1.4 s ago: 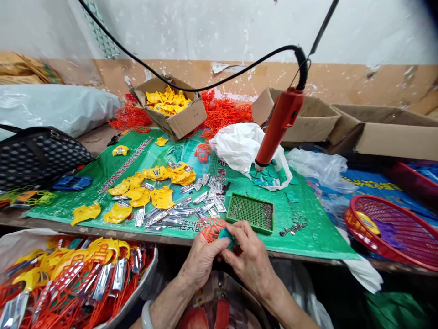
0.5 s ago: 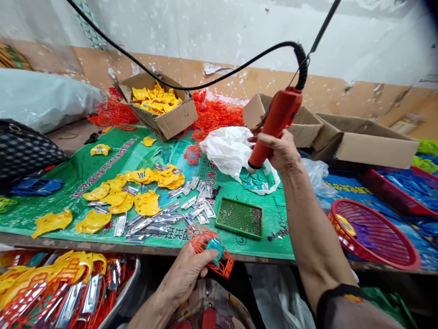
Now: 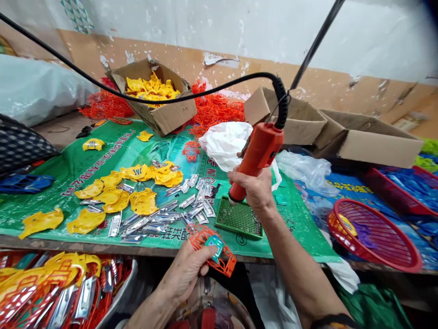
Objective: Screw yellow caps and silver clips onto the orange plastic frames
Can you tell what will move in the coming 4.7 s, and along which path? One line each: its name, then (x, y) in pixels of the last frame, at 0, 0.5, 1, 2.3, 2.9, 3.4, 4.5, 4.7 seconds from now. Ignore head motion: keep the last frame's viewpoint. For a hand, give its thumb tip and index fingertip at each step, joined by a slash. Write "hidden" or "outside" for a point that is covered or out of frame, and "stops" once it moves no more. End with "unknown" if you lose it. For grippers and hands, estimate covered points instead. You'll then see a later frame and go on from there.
red electric screwdriver: (257, 160) (255, 167) (253, 167) (302, 202) (300, 201) (290, 203) (258, 168) (256, 169)
left hand: (219, 246)/(218, 243) (220, 245)/(219, 245) (218, 243)/(217, 240) (220, 247)/(216, 247) (221, 248)/(219, 245) (225, 253)/(223, 250) (218, 241)/(219, 237) (218, 241)/(219, 236)
right hand: (228, 173)/(237, 166) (228, 177)/(234, 179) (227, 179)/(233, 179) (242, 222)/(254, 185) (234, 225)/(248, 191) (231, 230)/(239, 197) (228, 180)/(232, 181) (228, 180)/(232, 181)

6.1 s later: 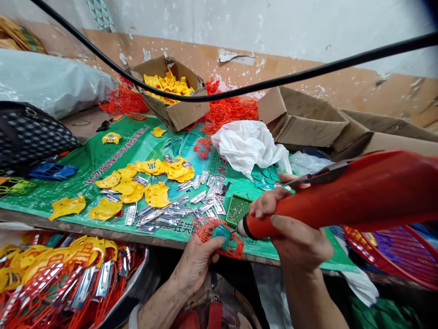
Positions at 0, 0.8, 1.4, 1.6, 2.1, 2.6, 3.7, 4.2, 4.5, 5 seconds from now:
red electric screwdriver: (346, 199) (346, 196) (347, 198) (344, 199) (341, 201) (349, 211) (371, 194) (352, 186) (347, 187) (343, 190)
orange plastic frame with teal insert: (220, 237) (221, 239) (220, 242) (220, 242) (220, 241) (220, 244) (218, 244) (219, 255) (222, 261) (224, 258)
left hand: (227, 237)/(224, 232) (225, 240)/(225, 235) (224, 243)/(223, 237) (224, 242)/(223, 237) (225, 240)/(223, 235) (227, 240)/(224, 236) (226, 243)/(220, 220) (222, 260)/(225, 218) (223, 259)/(230, 222) (229, 255)/(236, 224)
right hand: (271, 216)/(290, 176) (287, 217)/(296, 188) (293, 219)/(301, 194) (288, 218)/(297, 193) (280, 219)/(294, 186) (272, 223)/(289, 187) (288, 206)/(306, 170) (276, 200)/(289, 185) (272, 201)/(291, 170) (271, 202)/(289, 173)

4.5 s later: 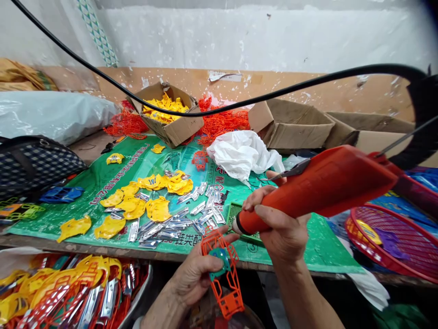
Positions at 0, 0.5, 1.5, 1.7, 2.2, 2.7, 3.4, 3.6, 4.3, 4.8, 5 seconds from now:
red electric screwdriver: (316, 187) (314, 190) (320, 192) (322, 192) (322, 192) (319, 193) (316, 193) (336, 191) (341, 199) (327, 197) (325, 196)
orange plastic frame with teal insert: (222, 270) (224, 267) (224, 266) (225, 266) (225, 267) (226, 266) (227, 265) (223, 254) (220, 249) stops
left hand: (222, 267)/(228, 231) (228, 262)/(235, 232) (231, 265)/(236, 234) (231, 266)/(236, 234) (231, 265)/(235, 235) (231, 261)/(235, 236) (233, 260)/(232, 233) (229, 252)/(221, 225) (225, 242)/(225, 242) stops
right hand: (257, 206)/(272, 176) (256, 206)/(270, 179) (259, 210)/(275, 173) (259, 211)/(275, 174) (259, 211)/(275, 173) (257, 211)/(273, 174) (258, 209)/(273, 177) (269, 208)/(285, 176) (265, 223)/(280, 189) (256, 218)/(271, 184) (256, 218)/(267, 193)

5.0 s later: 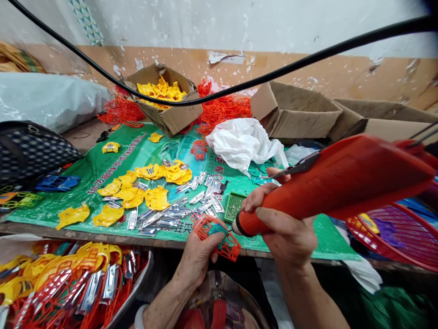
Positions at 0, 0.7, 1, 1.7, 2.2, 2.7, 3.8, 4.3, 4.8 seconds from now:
red electric screwdriver: (334, 184) (340, 189) (339, 191) (324, 202) (337, 172) (278, 165) (273, 168) (321, 192) (311, 199)
right hand: (257, 207)/(269, 181) (260, 211)/(271, 188) (259, 212)/(267, 193) (254, 221)/(265, 209) (276, 185)/(291, 167) (245, 178)/(250, 177) (242, 180)/(247, 180) (266, 212)/(281, 184) (255, 218)/(266, 199)

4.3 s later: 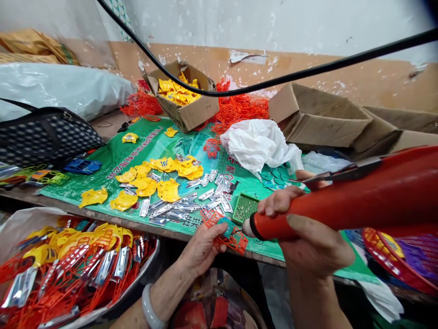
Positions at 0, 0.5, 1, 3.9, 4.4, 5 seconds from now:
red electric screwdriver: (352, 201) (343, 207) (342, 209) hidden (426, 242) (344, 168)
orange plastic frame with teal insert: (225, 231) (225, 232) (225, 232) hidden (281, 274) (236, 233)
right hand: (285, 215)/(305, 188) (273, 220)/(287, 202) (267, 222)/(287, 194) unknown

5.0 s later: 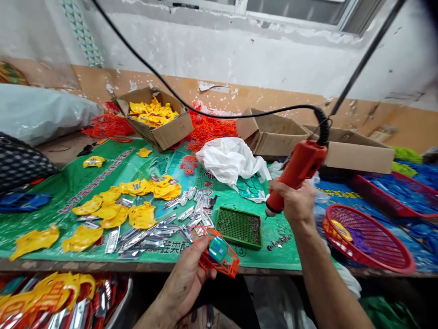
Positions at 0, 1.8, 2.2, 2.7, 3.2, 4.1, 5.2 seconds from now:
red electric screwdriver: (296, 174) (258, 148) stops
orange plastic frame with teal insert: (217, 250) (198, 273) (182, 274) (183, 271) (193, 274) (197, 279) (213, 281)
silver clip: hidden hidden (205, 219) (204, 242) (203, 253) (207, 281) (216, 314)
left hand: (212, 238)/(217, 243) (200, 268)/(196, 259) (177, 265)/(184, 261) (178, 260)/(184, 256) (190, 262)/(194, 264) (199, 292)/(198, 256) (207, 315)/(220, 300)
right hand: (268, 181)/(278, 179) (206, 223)/(208, 221) (211, 218)/(212, 224) (203, 243)/(212, 248) (212, 258)/(209, 267) (206, 292)/(211, 286) (227, 310)/(225, 303)

